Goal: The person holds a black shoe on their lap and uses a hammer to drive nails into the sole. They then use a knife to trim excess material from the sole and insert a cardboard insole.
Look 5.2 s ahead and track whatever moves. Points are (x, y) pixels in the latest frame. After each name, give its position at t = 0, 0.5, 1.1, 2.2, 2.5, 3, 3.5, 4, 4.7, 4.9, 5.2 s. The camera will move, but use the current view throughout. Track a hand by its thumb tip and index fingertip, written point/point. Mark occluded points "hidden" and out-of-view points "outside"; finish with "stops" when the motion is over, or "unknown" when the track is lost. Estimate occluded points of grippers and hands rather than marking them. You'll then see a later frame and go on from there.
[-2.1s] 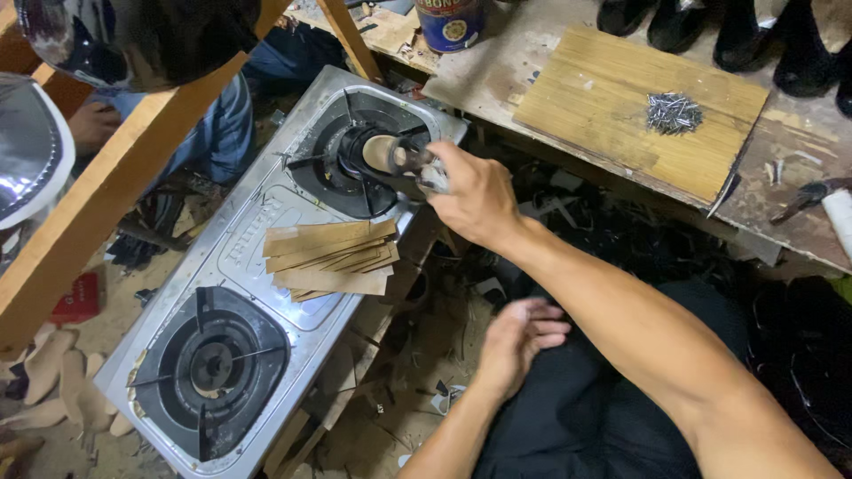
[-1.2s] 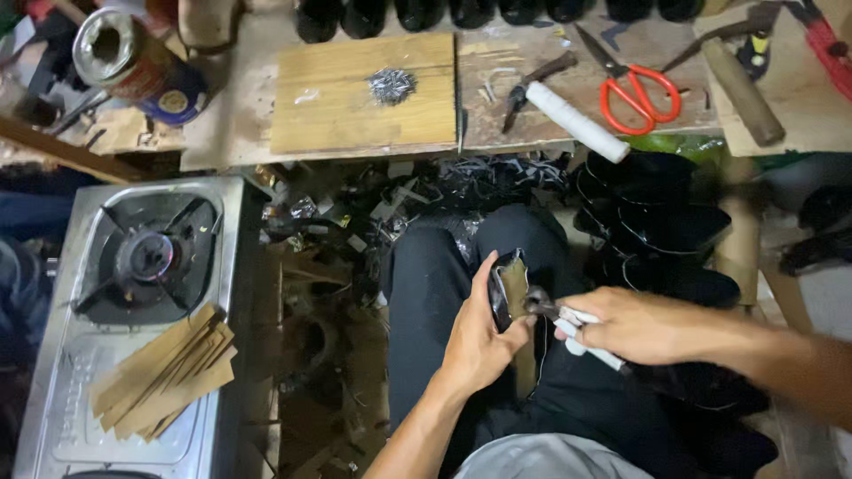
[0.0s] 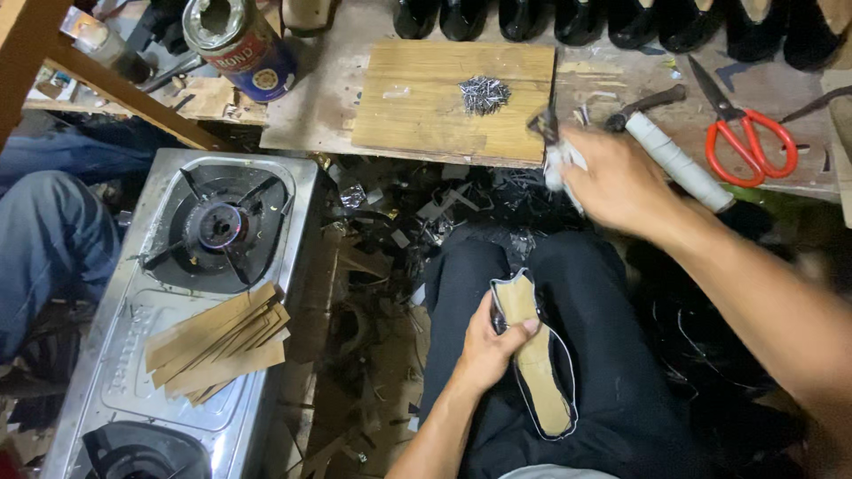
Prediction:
black shoe with tan insole: (535, 357) (585, 370) (584, 372) (584, 372) (580, 372) (582, 377) (581, 376) (603, 385) (603, 384) stops
lasting pliers with white-wrapped handles: (559, 157) (612, 327) (629, 343) (622, 326) (627, 337) (599, 316) (641, 304) (642, 341) (639, 336) (628, 341) (639, 342)
left hand: (533, 324)/(523, 291) (599, 340)/(577, 278) (579, 329)/(573, 289) (589, 330)/(585, 287) (567, 318)/(574, 293) (569, 324)/(576, 292) (568, 326)/(572, 289) (604, 339)/(595, 295) (604, 327)/(600, 294) (594, 320)/(598, 293) (606, 323)/(597, 292)
right hand: (552, 163)/(544, 130) (654, 342)/(604, 301) (631, 362)/(616, 334) (666, 358)/(628, 306) (619, 352)/(612, 311) (596, 325)/(594, 279) (620, 318)/(620, 290) (685, 372)/(639, 319) (669, 369)/(638, 312) (644, 370)/(627, 313) (649, 366)/(633, 312)

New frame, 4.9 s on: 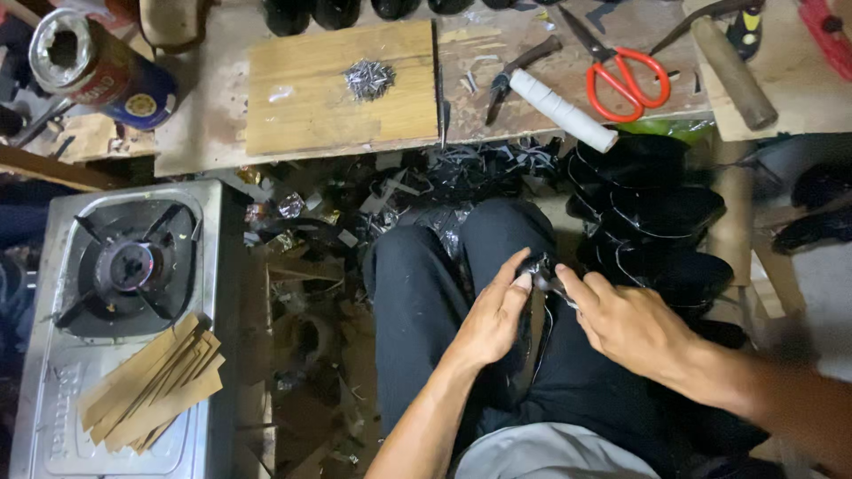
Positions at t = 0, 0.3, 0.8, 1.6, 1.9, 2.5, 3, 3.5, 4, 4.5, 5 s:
black shoe with tan insole: (535, 333) (541, 333) (536, 337) (552, 335) (539, 342) (546, 339) (554, 345) (511, 359) (489, 354) (519, 360) (508, 332)
lasting pliers with white-wrapped handles: (564, 291) (571, 290) (563, 308) (575, 312) (566, 317) (568, 322) (572, 331) (536, 338) (510, 355) (571, 342) (503, 207)
left hand: (525, 279)/(527, 252) (537, 279)/(526, 252) (529, 286)/(527, 260) (540, 294)/(528, 265) (534, 292)/(534, 259) (537, 305)/(534, 267) (543, 316)/(531, 275) (495, 327)/(501, 282) (468, 336)/(471, 300) (499, 336)/(512, 293) (480, 261)/(494, 256)
right hand: (583, 315)/(559, 265) (584, 311)/(561, 263) (567, 325)/(560, 279) (584, 333)/(571, 283) (569, 334)/(571, 297) (571, 341)/(574, 306) (576, 350)/(577, 315) (548, 361)/(549, 325) (515, 379)/(511, 338) (562, 356)/(574, 368) (497, 223)/(515, 220)

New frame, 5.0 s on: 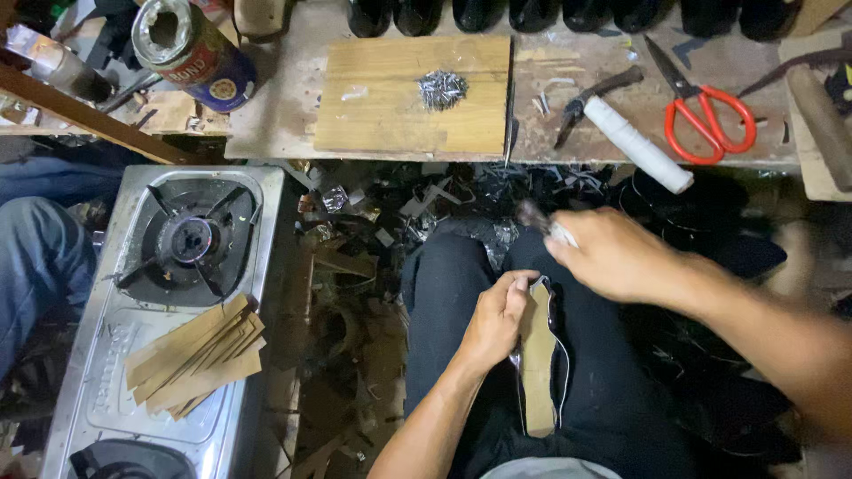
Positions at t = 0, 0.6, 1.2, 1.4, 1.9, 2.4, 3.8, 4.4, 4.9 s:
black shoe with tan insole: (541, 357) (547, 357) (540, 354) (540, 354) (538, 356) (541, 362) (533, 357) (573, 386) (547, 380)
lasting pliers with white-wrapped handles: (555, 230) (486, 90) (507, 104) stops
hammer with white-wrapped handle: (623, 133) (623, 133) (657, 135) (790, 261) (589, 297) (592, 314) (574, 311) (656, 335) (677, 150)
left hand: (522, 281)/(536, 277) (534, 282)/(550, 281) (496, 259)/(552, 273) (495, 260)/(550, 273) (496, 260)/(547, 269) (489, 262)/(549, 267) (474, 257)/(536, 261) (579, 353)/(583, 329) (559, 347)/(547, 312)
right hand: (547, 245)/(565, 245) (461, 97)/(498, 63) (637, 134)/(651, 103) (732, 283)/(742, 226) (586, 314)/(594, 311) (579, 341)/(577, 324) (567, 333)/(579, 312) (661, 387)/(665, 334) (660, 185)/(679, 146)

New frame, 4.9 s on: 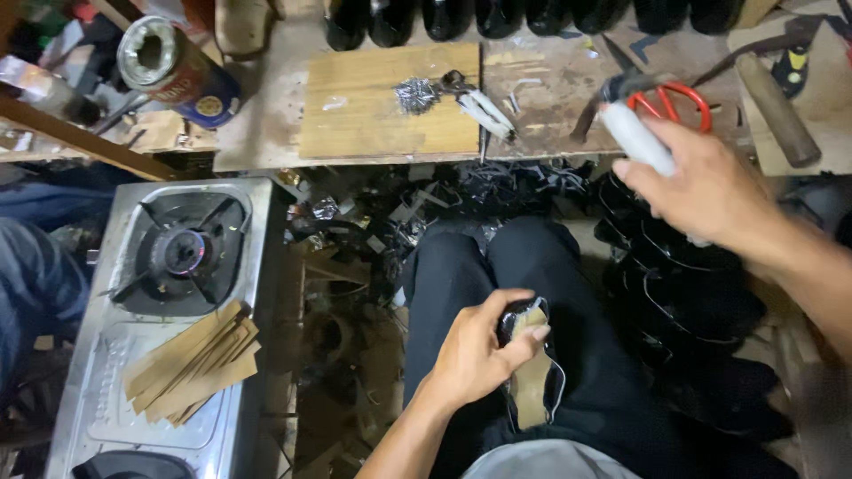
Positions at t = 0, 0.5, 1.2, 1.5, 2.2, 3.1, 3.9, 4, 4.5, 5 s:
black shoe with tan insole: (531, 365) (511, 368) (514, 349) (526, 350) (555, 351) (508, 319) (487, 307) stops
lasting pliers with white-wrapped handles: (479, 106) (479, 106) (492, 82) (594, 298) (620, 349) (563, 315) (533, 339) (529, 338) (528, 314) (524, 322)
hammer with white-wrapped handle: (639, 140) (592, 97) (602, 115) stops
left hand: (540, 332)/(529, 300) (499, 309)/(491, 310) (519, 332)/(511, 301) (538, 343)/(526, 306) (570, 354)/(554, 310) (528, 320)/(500, 271) (463, 296)/(473, 268) (468, 302)/(476, 271) (492, 322)/(480, 274) (469, 306)/(477, 273)
right hand: (628, 175)/(645, 137) (583, 115)/(591, 68) (514, 80)/(506, 40) (616, 325)/(597, 306) (648, 367)/(620, 361) (592, 338)/(565, 286) (524, 349)/(516, 349) (535, 349)/(508, 349) (572, 330)/(517, 289) (538, 343)/(516, 304)

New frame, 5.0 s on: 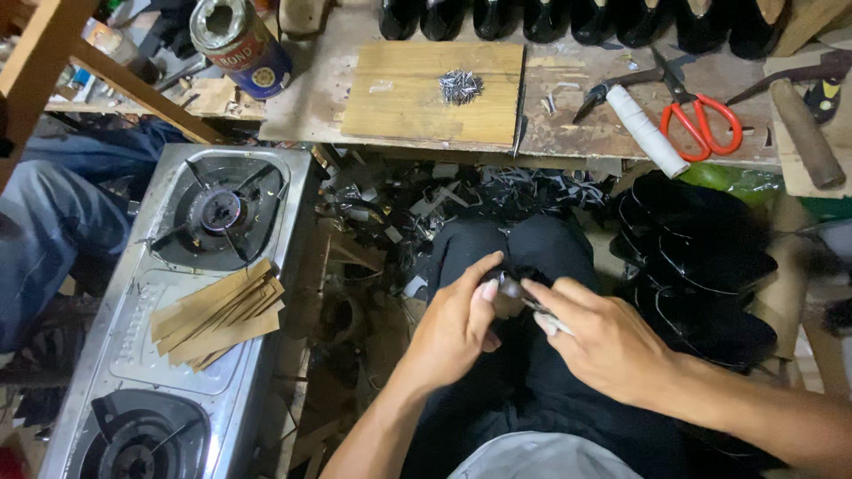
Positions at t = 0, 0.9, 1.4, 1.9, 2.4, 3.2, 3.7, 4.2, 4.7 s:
black shoe with tan insole: (511, 293) (507, 298) (500, 302) (478, 300) (500, 295) (499, 299) (501, 299) (508, 298) (510, 302)
lasting pliers with white-wrapped handles: (542, 311) (535, 327) (534, 347) (487, 301) (547, 329) (535, 313) (533, 315) (533, 320) (532, 332)
left hand: (491, 290)/(500, 262) (481, 299)/(492, 265) (473, 310)/(484, 271) (471, 301)/(480, 268) (477, 303)/(484, 264) (481, 297)/(489, 263) (480, 301)/(491, 270) (489, 301)/(491, 267) (493, 307)/(492, 277)
right hand: (553, 335)/(535, 296) (532, 342)/(520, 313) (531, 355)/(507, 351) (498, 310)/(484, 261) (538, 335)/(529, 344) (544, 319)/(515, 275) (550, 331)/(521, 278) (555, 346)/(527, 294) (549, 359)/(528, 298)

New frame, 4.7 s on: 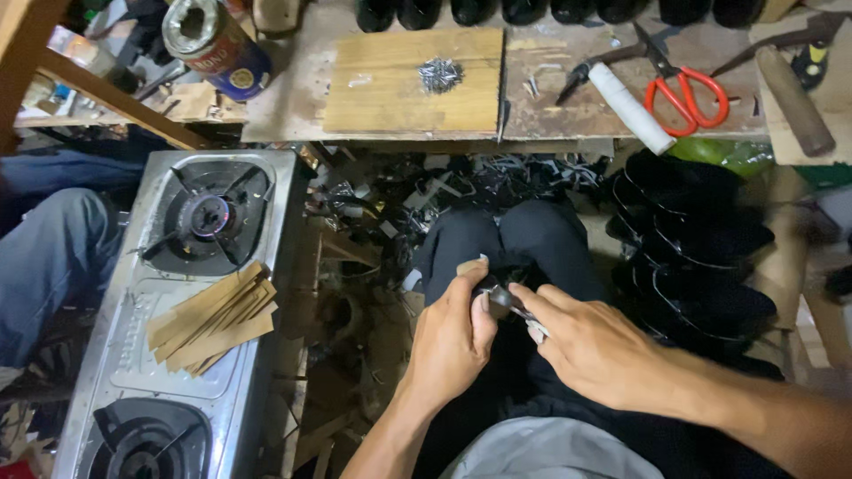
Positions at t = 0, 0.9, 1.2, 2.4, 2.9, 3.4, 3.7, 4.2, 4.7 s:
black shoe with tan insole: (501, 290) (496, 297) (496, 300) (492, 299) (493, 304) (486, 303) (479, 299) (479, 340) (516, 299)
lasting pliers with white-wrapped handles: (526, 319) (515, 347) (523, 355) (509, 359) (521, 369) (525, 352) (506, 340) (525, 378) (522, 384)
left hand: (484, 296)/(482, 267) (479, 315)/(477, 293) (487, 330)/(481, 300) (471, 328)/(466, 307) (475, 340)/(469, 300) (459, 310)/(452, 296) (436, 294)/(446, 295) (442, 284)/(466, 304) (504, 182)/(547, 223)
right hand: (544, 345)/(520, 285) (515, 358)/(509, 308) (529, 379)/(516, 327) (506, 370)/(511, 371) (516, 381)/(521, 395) (517, 358)/(516, 357) (492, 344)/(490, 347) (528, 341)/(531, 322) (594, 96)/(607, 57)

